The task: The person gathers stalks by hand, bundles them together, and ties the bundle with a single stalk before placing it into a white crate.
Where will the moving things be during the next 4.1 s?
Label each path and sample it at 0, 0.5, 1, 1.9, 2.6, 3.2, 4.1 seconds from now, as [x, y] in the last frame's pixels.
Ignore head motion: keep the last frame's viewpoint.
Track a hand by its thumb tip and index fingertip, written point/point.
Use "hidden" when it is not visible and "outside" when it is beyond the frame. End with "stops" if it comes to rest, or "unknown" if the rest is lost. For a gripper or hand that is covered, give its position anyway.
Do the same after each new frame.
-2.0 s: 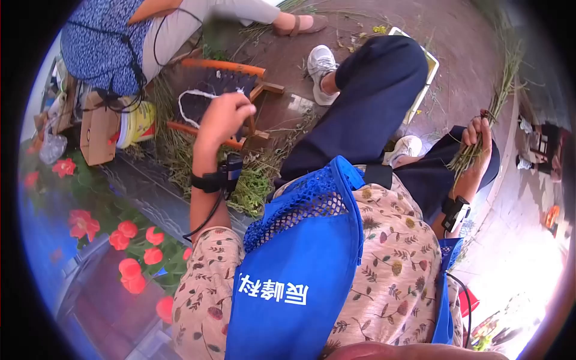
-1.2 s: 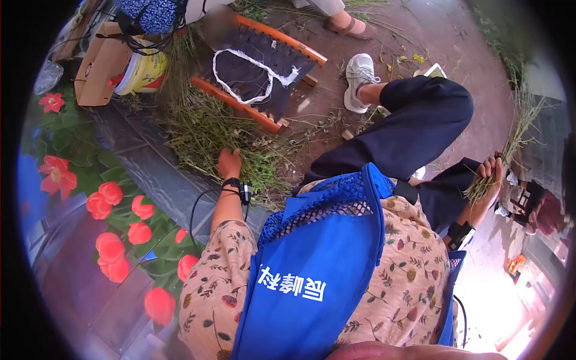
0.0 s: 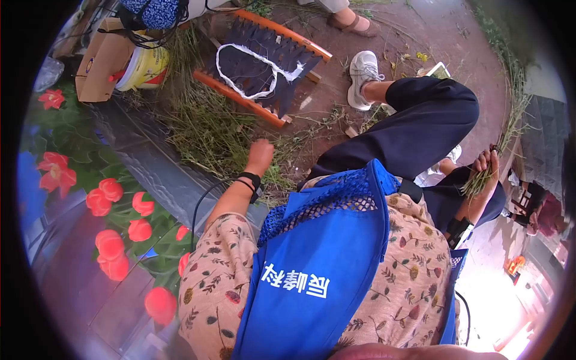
bundle of green stalks: [503, 142] [506, 149] [507, 146] [507, 142] [504, 143] [504, 143] [505, 160]
thin green tying stalk: hidden hidden hidden hidden hidden [179, 116] [138, 45]
left hand: [268, 151]/[267, 151] [310, 188]/[308, 184] [224, 145]/[223, 149] [229, 135]/[230, 136] [219, 114]/[218, 121] [201, 121]/[201, 124] [124, 93]/[124, 91]
right hand: [495, 154]/[491, 145] [498, 161]/[495, 152] [498, 157]/[494, 150] [498, 157]/[494, 151] [497, 156]/[494, 154] [496, 154]/[493, 152] [492, 164]/[490, 162]

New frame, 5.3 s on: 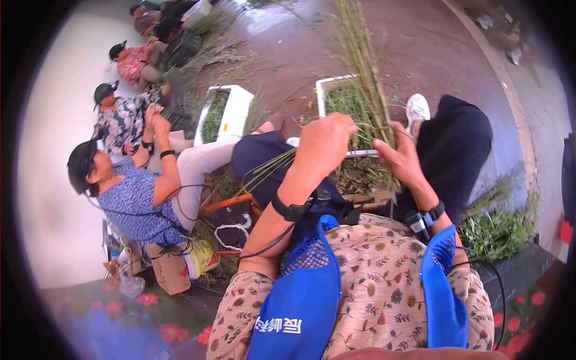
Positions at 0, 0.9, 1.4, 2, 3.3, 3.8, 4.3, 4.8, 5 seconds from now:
bundle of green stalks: [373, 90] [362, 90] [352, 78] [346, 106] [353, 101] [366, 104] [346, 87] [336, 81] [327, 78]
thin green tying stalk: [292, 155] [273, 122] [282, 107] [364, 42] [403, 102] [325, 83] [282, 149] [288, 116] [298, 67]
left hand: [352, 131]/[349, 128] [341, 130]/[343, 128] [359, 133]/[356, 132] [403, 115]/[399, 113] [344, 127]/[344, 107] [373, 146]/[374, 147] [354, 148]/[352, 149] [374, 151]/[374, 149] [387, 133]/[386, 132]
right hand: [376, 141]/[379, 128] [369, 139]/[375, 115] [367, 137]/[374, 120] [367, 141]/[366, 130] [388, 149]/[361, 154] [404, 169]/[378, 172] [368, 145]/[373, 129] [369, 145]/[379, 139] [366, 142]/[372, 143]

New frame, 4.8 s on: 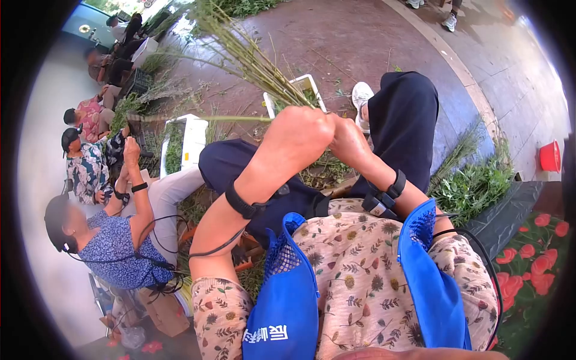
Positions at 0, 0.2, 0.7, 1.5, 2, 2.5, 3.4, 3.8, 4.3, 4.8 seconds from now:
bundle of green stalks: [275, 81] [265, 80] [305, 67] [292, 73] [266, 93] [314, 74] [282, 86] [281, 76] [289, 78] [294, 73]
thin green tying stalk: [234, 119] [235, 73] [328, 110] [246, 143] [247, 148] [330, 122] [304, 126] [320, 123] stops
left hand: [320, 131]/[319, 129] [327, 111]/[326, 110] [294, 111]/[294, 96] [306, 120]/[304, 123] [327, 125]/[321, 130] [315, 140]/[319, 128] [303, 132]/[309, 119] [314, 120]/[315, 117] [313, 124]/[318, 122] [313, 120]/[309, 127]
right hand: [318, 131]/[326, 124] [313, 128]/[320, 129] [342, 98]/[329, 132] [324, 112]/[330, 129] [314, 131]/[329, 130] [340, 99]/[334, 130] [325, 116]/[321, 148] [319, 127]/[319, 130] [311, 142]/[305, 109] [313, 127]/[313, 105]

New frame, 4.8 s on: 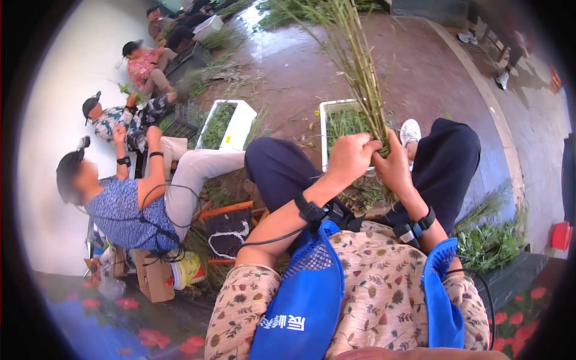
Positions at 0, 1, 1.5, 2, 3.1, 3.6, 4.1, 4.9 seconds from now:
bundle of green stalks: [369, 94] [353, 102] [386, 105] [383, 106] [364, 109] [367, 101] [360, 96] [380, 81]
thin green tying stalk: [382, 148] [315, 155] [377, 143] [397, 146] [389, 155] [385, 146] [315, 136] [300, 124]
left hand: [376, 142]/[369, 147] [389, 156]/[388, 153] [358, 138]/[363, 132] [385, 125]/[392, 110] [373, 144]/[372, 145] [370, 136]/[369, 137] [362, 144]/[362, 144] [351, 145]/[355, 141]
right hand: [373, 148]/[378, 128] [365, 158]/[369, 149] [401, 125]/[382, 135] [404, 127]/[385, 141] [390, 171]/[384, 168] [376, 153]/[370, 136] [368, 145]/[371, 135] [376, 132]/[380, 123]

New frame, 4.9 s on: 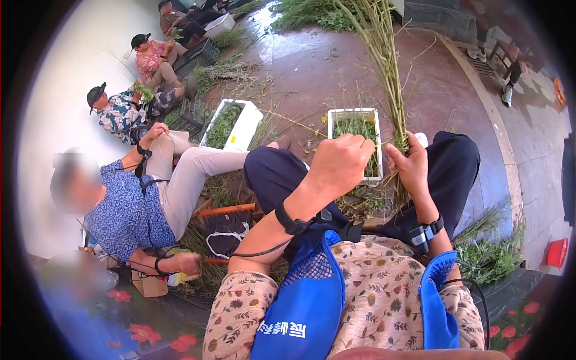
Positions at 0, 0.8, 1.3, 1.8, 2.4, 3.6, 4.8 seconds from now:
bundle of green stalks: [394, 94] [397, 102] [395, 114] [372, 120] [359, 120] [367, 144] [366, 153]
thin green tying stalk: [315, 131] [419, 141] [404, 154] [383, 152] [377, 142] hidden hidden
left hand: [363, 156]/[367, 153] [430, 182]/[441, 174] [391, 141]/[403, 139] [372, 146]/[376, 148] [366, 128]/[371, 129] [373, 168]/[376, 169] [370, 176]/[365, 183]
right hand: [387, 145]/[391, 136] [410, 132]/[392, 135] [419, 135]/[392, 148] [395, 139]/[384, 141] [401, 162]/[395, 147] [377, 167]/[375, 169] [371, 167]/[369, 171]

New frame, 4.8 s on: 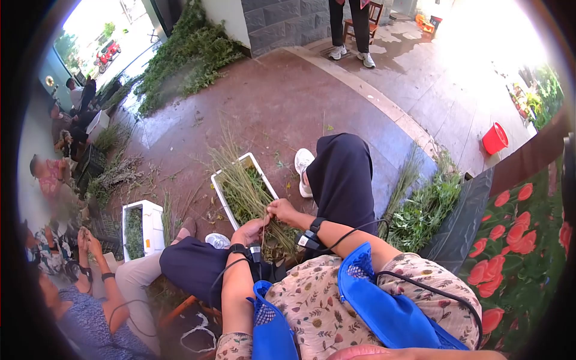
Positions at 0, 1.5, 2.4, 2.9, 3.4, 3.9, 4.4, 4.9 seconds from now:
right hand: [266, 209]/[266, 213] [265, 206]/[266, 206] [267, 206]/[267, 206] [268, 206]/[267, 206] [270, 204]/[275, 198] [267, 205]/[269, 206] stops

